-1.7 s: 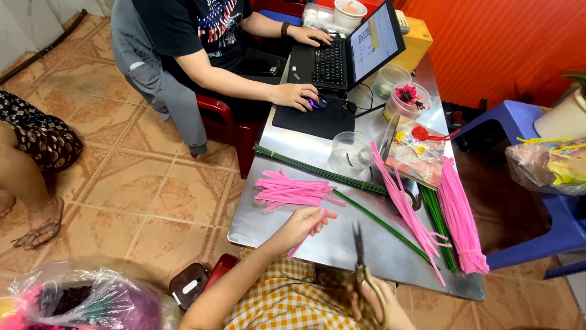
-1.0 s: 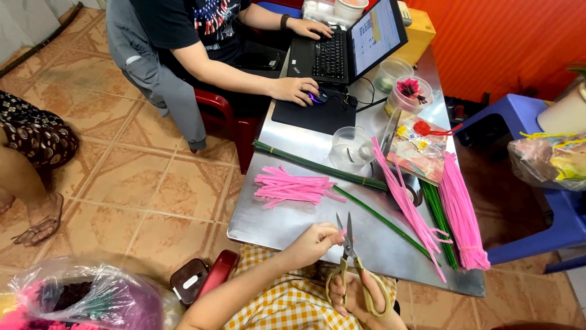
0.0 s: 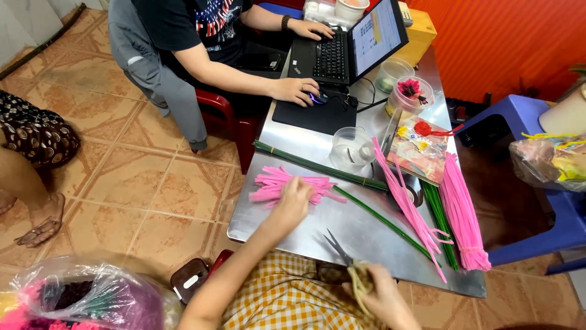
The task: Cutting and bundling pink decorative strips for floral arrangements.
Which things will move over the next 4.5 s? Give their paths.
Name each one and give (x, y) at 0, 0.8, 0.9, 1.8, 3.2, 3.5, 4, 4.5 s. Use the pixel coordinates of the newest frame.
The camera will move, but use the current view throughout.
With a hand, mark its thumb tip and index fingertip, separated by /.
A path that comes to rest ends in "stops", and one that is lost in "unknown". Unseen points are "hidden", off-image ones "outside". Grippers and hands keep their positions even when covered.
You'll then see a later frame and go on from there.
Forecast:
scissors with beige handles: (353, 268) (362, 229) (363, 225) (367, 225) stops
pink pipe cleaner: hidden hidden hidden (419, 217) (329, 261) (332, 266) (321, 257) (303, 236)
left hand: (311, 196)/(314, 196) (335, 194)/(324, 174) (334, 194)/(327, 173) (336, 223)/(337, 202) (337, 220)/(348, 225) (334, 219)/(350, 224) (331, 215)/(341, 221) (308, 197)/(306, 204)
right hand: (344, 285)/(351, 273) (366, 238)/(372, 222) (367, 236)/(372, 220) (410, 212)/(411, 204) (338, 235)/(351, 234) (339, 230)/(351, 246) (329, 233)/(319, 232) (304, 256)/(291, 250)

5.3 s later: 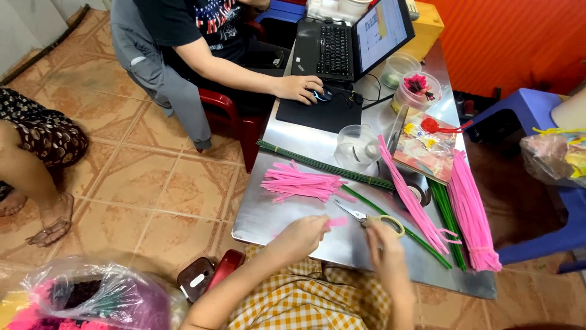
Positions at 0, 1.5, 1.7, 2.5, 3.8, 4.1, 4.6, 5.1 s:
scissors with beige handles: (374, 223) (357, 264) (357, 259) (358, 261) (366, 235) stops
pink pipe cleaner: (320, 226) (316, 235) (339, 232) (327, 235) hidden hidden hidden hidden
pink pipe cleaner: hidden hidden hidden hidden hidden hidden (411, 193) (358, 222)
left hand: (321, 229)/(329, 227) (337, 214)/(322, 233) (344, 232)/(343, 245) (347, 233)/(343, 242) (330, 197)/(326, 173) (328, 201)/(331, 192) (325, 213)/(330, 205) (327, 218)/(322, 190)
right hand: (367, 236)/(364, 221) (366, 272)/(343, 286) (371, 265)/(336, 282) (360, 265)/(351, 287) (371, 250)/(376, 233) (387, 222)/(390, 210) (411, 192)/(414, 190) (377, 233)/(370, 219)

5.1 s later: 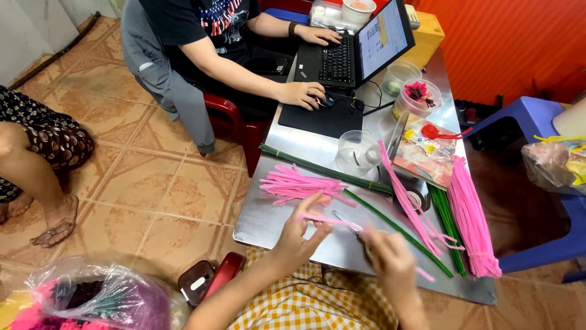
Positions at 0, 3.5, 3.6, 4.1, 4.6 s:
pink pipe cleaner: (359, 229) (251, 287) (310, 271) (327, 273) (324, 267)
left hand: (327, 224)/(323, 196) (249, 281)/(250, 268) (308, 259)/(319, 275) (325, 248)/(327, 240) (323, 252)/(318, 249)
right hand: (377, 240)/(371, 226) (301, 308)/(292, 288) (314, 295)/(319, 249) (328, 255)/(316, 256) (321, 256)/(312, 243)

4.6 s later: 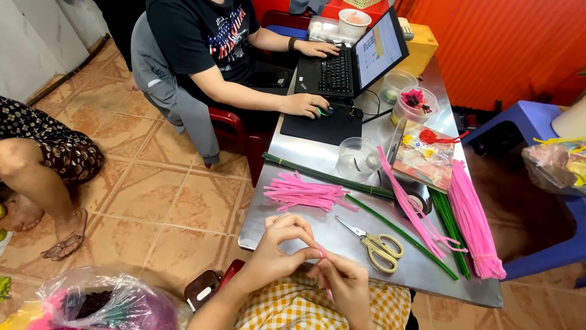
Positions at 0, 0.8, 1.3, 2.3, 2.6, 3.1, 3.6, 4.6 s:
scissors with beige handles: (375, 246) (375, 246) (375, 246) (375, 246) (370, 245) (386, 264) (361, 283) (355, 278)
pink pipe cleaner: (325, 270) (310, 287) (293, 263) (315, 243) (308, 217) (300, 236) (310, 246) (320, 250)
left hand: (324, 255)/(319, 253) (318, 280)/(307, 277) (292, 231)/(287, 232) (326, 245)/(328, 233) (304, 223)/(325, 210) (323, 215)/(333, 219) (330, 219)/(342, 231) (344, 248)/(336, 261)
right hand: (323, 260)/(314, 248) (305, 283)/(309, 301) (296, 278)/(284, 285) (338, 247)/(331, 233) (376, 254)/(378, 241) (387, 285)/(400, 271) (359, 289)/(349, 301) (350, 287)/(349, 304)

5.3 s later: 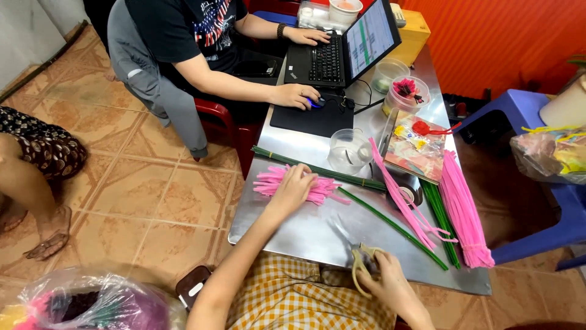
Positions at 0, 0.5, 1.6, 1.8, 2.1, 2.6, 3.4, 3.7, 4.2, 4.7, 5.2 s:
scissors with beige handles: (360, 257) (375, 237) stops
pink pipe cleaner: hidden hidden (411, 210) (422, 202) (381, 222) (327, 230) (307, 225) (317, 230) (315, 228) (345, 269) (349, 275)
left hand: (317, 184)/(316, 175) (323, 199)/(320, 186) (316, 249)/(317, 241) (316, 249)/(317, 235) (324, 230)/(303, 188) (292, 201)/(290, 184) (231, 169)/(241, 162) (245, 169)/(255, 172) (244, 171)/(253, 175) (301, 210)/(306, 218) (351, 250)/(346, 251)
right hand: (358, 271)/(365, 259) (377, 250)/(387, 237) (410, 208)/(411, 211) (423, 204)/(423, 199) (383, 229)/(384, 220) (346, 250)/(344, 242) (354, 258)/(347, 247) (386, 261)/(384, 255) (385, 254)/(374, 249) (424, 283)/(433, 275) (371, 270)/(383, 254)

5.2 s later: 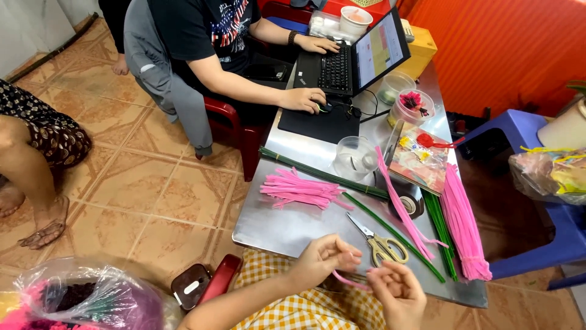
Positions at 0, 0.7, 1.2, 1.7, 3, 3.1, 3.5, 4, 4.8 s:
scissors with beige handles: (380, 245) (380, 245) (380, 245) (380, 245) (375, 242) (374, 242) (375, 244) (365, 251) (343, 263)
pink pipe cleaner: (348, 281) (351, 291) (351, 277) (327, 280) (313, 241) (313, 237) (316, 221) (310, 206) (310, 208)
left hand: (352, 256)/(348, 257) (351, 291)/(355, 283) (357, 274)/(355, 274) (325, 249)/(323, 251) (328, 248)/(346, 246) (327, 238)/(343, 241) (326, 221)/(335, 232) (315, 206)/(327, 208) (310, 201)/(324, 206)
right hand: (370, 277)/(383, 263) (349, 289)/(347, 272) (352, 287)/(343, 273) (331, 287)/(324, 285) (366, 250)/(373, 236) (370, 246)/(374, 233) (381, 252)/(385, 238) (372, 263)/(380, 250) (345, 275)/(324, 266)

